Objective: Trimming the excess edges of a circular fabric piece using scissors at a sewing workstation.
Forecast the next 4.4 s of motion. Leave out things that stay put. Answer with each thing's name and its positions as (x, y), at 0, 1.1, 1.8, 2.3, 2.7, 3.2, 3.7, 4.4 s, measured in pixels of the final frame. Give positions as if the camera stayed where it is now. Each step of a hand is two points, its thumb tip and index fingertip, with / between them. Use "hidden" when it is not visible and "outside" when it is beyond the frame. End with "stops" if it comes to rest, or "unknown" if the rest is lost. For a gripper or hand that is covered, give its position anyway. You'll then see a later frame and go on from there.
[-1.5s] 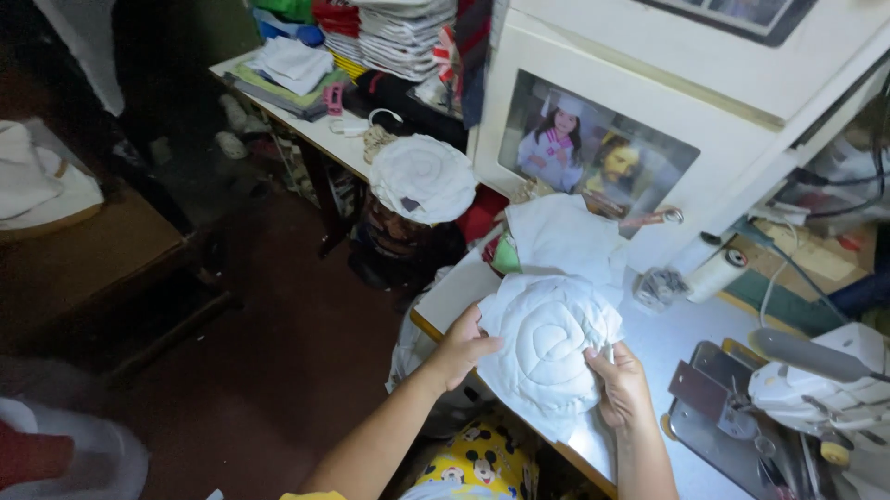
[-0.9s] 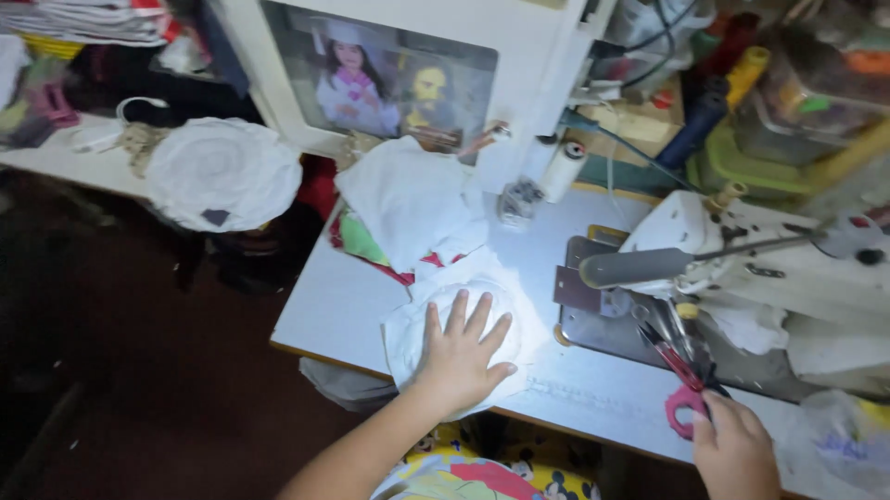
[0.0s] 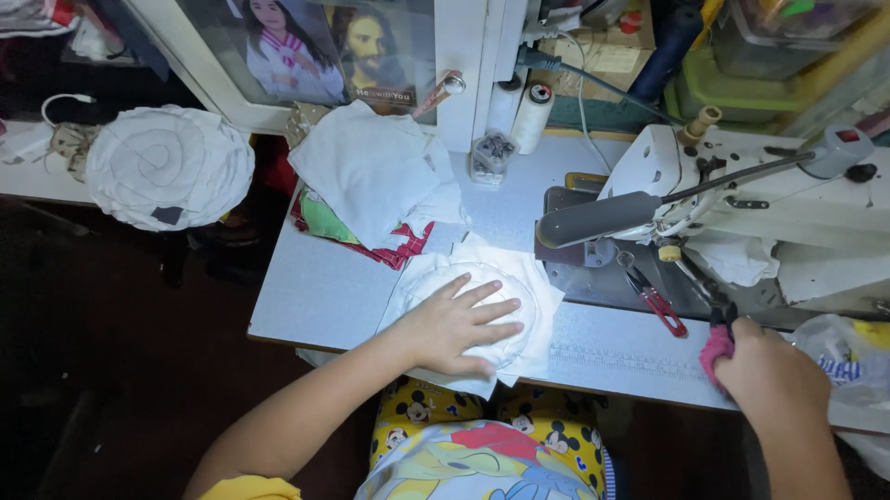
white round quilted fabric piece: (470, 314) (450, 321) (450, 323) (450, 322) (447, 321) (445, 326) stops
large scissors with pink handles: (713, 312) hidden (578, 388) (579, 386) (585, 389) (578, 380) stops
left hand: (496, 371)/(519, 325) (526, 362)/(518, 305) (519, 350)/(510, 301) (514, 349)/(508, 302) (512, 353)/(509, 305) (507, 363)/(510, 314) (506, 366)/(509, 317) (499, 372)/(499, 311)

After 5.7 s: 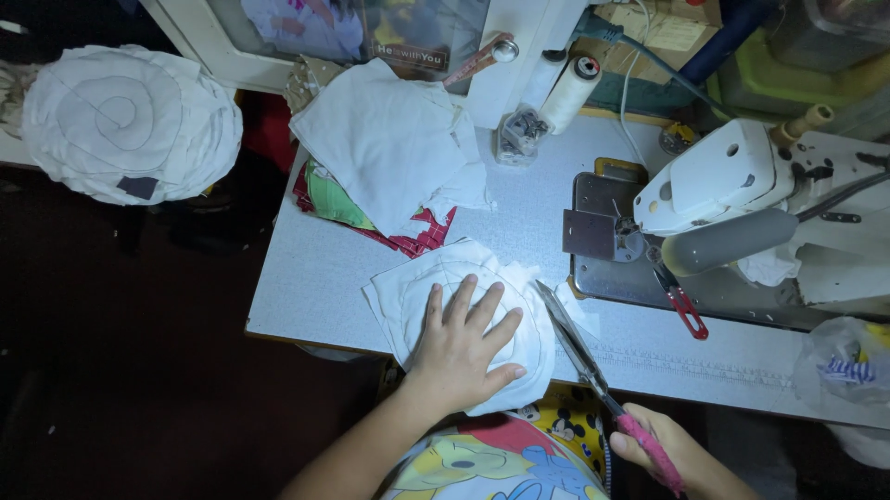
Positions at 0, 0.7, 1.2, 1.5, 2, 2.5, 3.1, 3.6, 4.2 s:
left hand: (523, 371)/(518, 312) (515, 379)/(519, 322) (509, 379)/(514, 325) (506, 384)/(514, 329) (526, 359)/(524, 303) (523, 361)/(528, 308) (520, 362)/(525, 313) stops
right hand: (607, 435)/(598, 434) (593, 435)/(603, 446) (613, 439)/(601, 440) (600, 432)/(594, 426) (601, 443)/(596, 436) (594, 433)/(604, 438) (603, 435)/(612, 443) (597, 425)/(601, 418) (600, 427)/(623, 426)

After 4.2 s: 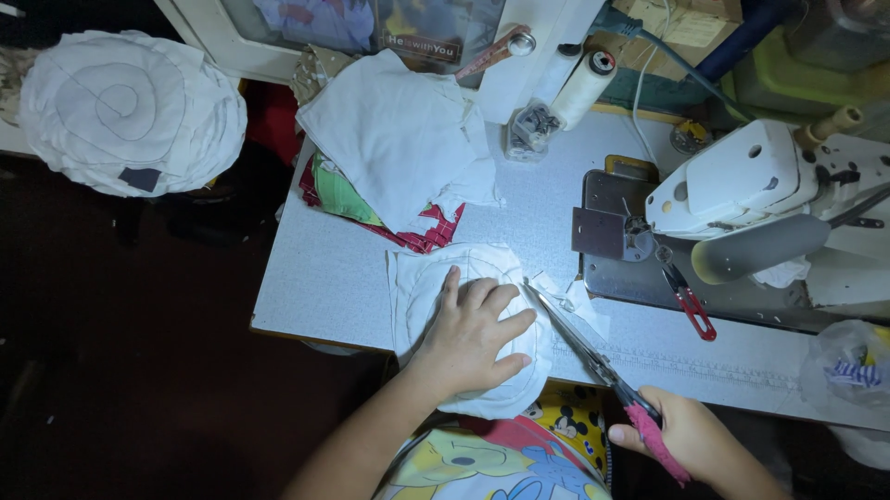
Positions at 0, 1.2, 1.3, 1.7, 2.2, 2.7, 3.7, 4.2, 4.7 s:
white round quilted fabric piece: (470, 329) (471, 339) (468, 339) (470, 334) (468, 334) (459, 339) stops
large scissors with pink handles: (602, 371) (609, 397) (606, 401) (592, 391) (588, 383) (594, 407) (617, 427) (578, 423) (572, 417)
left hand: (526, 360)/(531, 316) (517, 395)/(519, 329) (528, 395)/(519, 326) (525, 375)/(525, 316) (526, 376)/(522, 317) (515, 379)/(511, 321) (505, 379)/(506, 323) stops
right hand: (608, 428)/(631, 428) (623, 449)/(616, 452) (623, 454)/(605, 450) (597, 447)/(594, 446) (595, 432)/(596, 439) (608, 468)/(607, 470) outside (588, 472)/(564, 464) (575, 470)/(557, 461)

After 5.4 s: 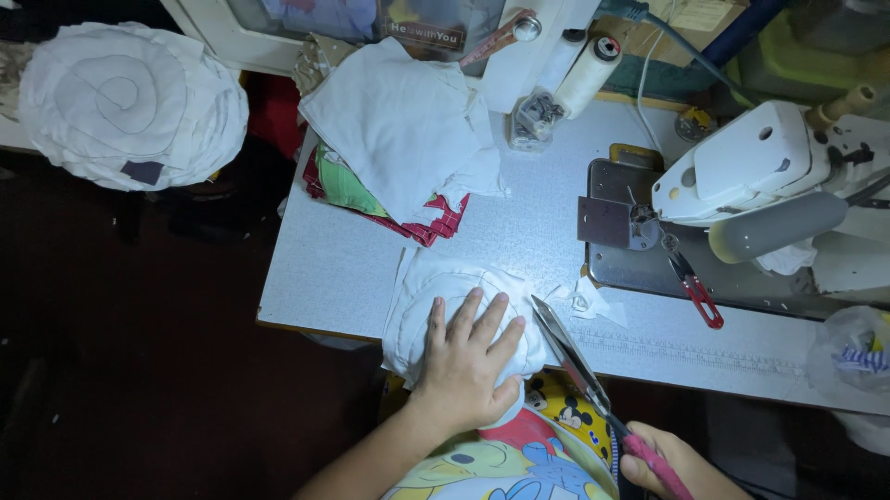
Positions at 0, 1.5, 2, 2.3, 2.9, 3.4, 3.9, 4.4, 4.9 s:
white round quilted fabric piece: (464, 335) (461, 342) (463, 344) (463, 343) (482, 328) stops
large scissors with pink handles: (598, 397) (591, 387) (582, 376) (587, 381) (627, 375) (629, 383) (641, 397) (612, 417) (603, 397)
left hand: (519, 379)/(522, 323) (511, 392)/(525, 340) (507, 400)/(528, 348) (507, 401)/(530, 351) (508, 387)/(543, 363) (535, 383)/(539, 310) (522, 362)/(538, 315) (518, 374)/(544, 337) (514, 378)/(541, 344)
right hand: (614, 455)/(594, 448) (599, 443)/(589, 436) (590, 432)/(590, 426) (586, 434)/(587, 433) (628, 428)/(642, 438) (635, 440)/(645, 447) (643, 457)/(650, 464) (633, 469)/(607, 464) (616, 454)/(596, 446)

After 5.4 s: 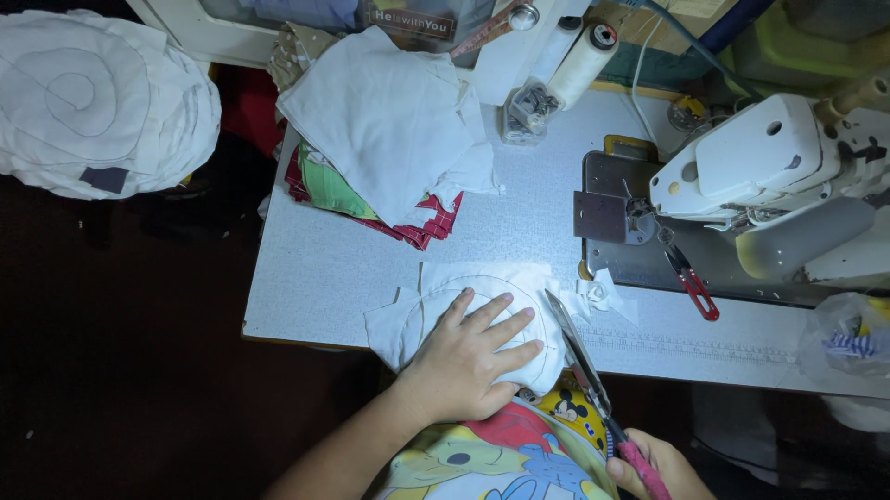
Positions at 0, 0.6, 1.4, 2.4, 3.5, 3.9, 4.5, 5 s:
white round quilted fabric piece: (471, 332) (469, 333) (469, 339) (456, 330) (461, 338) (506, 347) (503, 315) (500, 324)
large scissors with pink handles: (598, 397) (603, 397) (602, 384) (603, 385) (607, 375) (637, 387) (641, 415) (625, 397)
left hand: (512, 385)/(539, 347) (508, 384)/(538, 351) (503, 389)/(536, 365) (482, 391)/(506, 384) (477, 399)/(503, 399) (538, 421)/(550, 376) (546, 367)/(554, 305) (525, 418)/(555, 327)
right hand: (602, 451)/(587, 446) (606, 455)/(599, 453) (607, 439)/(599, 440) (618, 445)/(597, 435) (607, 425)/(613, 437) (641, 438)/(631, 446) (649, 476)/(635, 470) (639, 446)/(616, 440)

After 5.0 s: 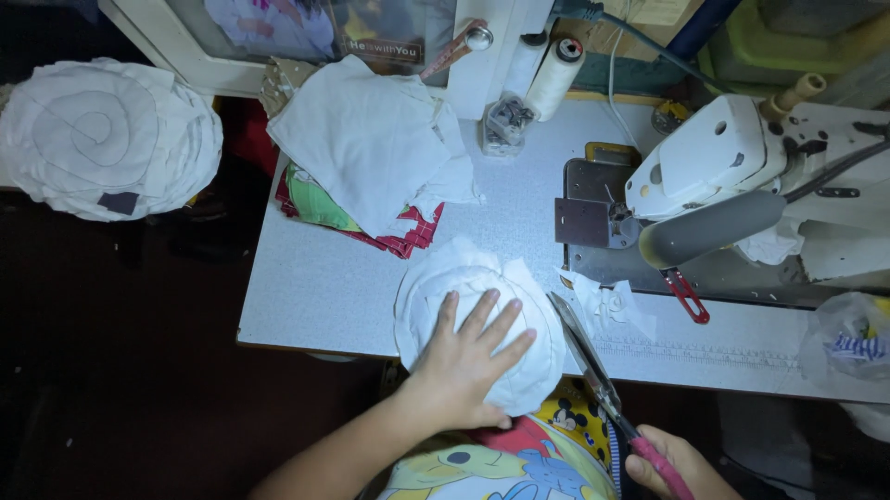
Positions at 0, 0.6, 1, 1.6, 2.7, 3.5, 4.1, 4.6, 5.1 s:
white round quilted fabric piece: (480, 328) (478, 332) (477, 341) (477, 342) (473, 348) (473, 337) (469, 329) (473, 320) (473, 319)
large scissors with pink handles: (609, 400) (620, 407) (601, 390) (603, 394) (600, 385) (624, 381) (616, 405) (598, 391) (588, 380)
left hand: (506, 421)/(532, 330) (470, 410)/(521, 352) (472, 411)/(521, 366) (468, 411)/(520, 367) (459, 412)/(515, 377) (450, 397)/(503, 377) (483, 352)/(508, 315) (503, 379)/(517, 311) (503, 373)/(517, 317)
right hand: (620, 449)/(602, 445) (637, 449)/(606, 447) (616, 448)/(600, 444) (617, 449)/(599, 442) (620, 444)/(623, 448) (628, 436)/(642, 453) (625, 453)/(608, 452) (606, 446)/(590, 442) (592, 431)/(586, 435)

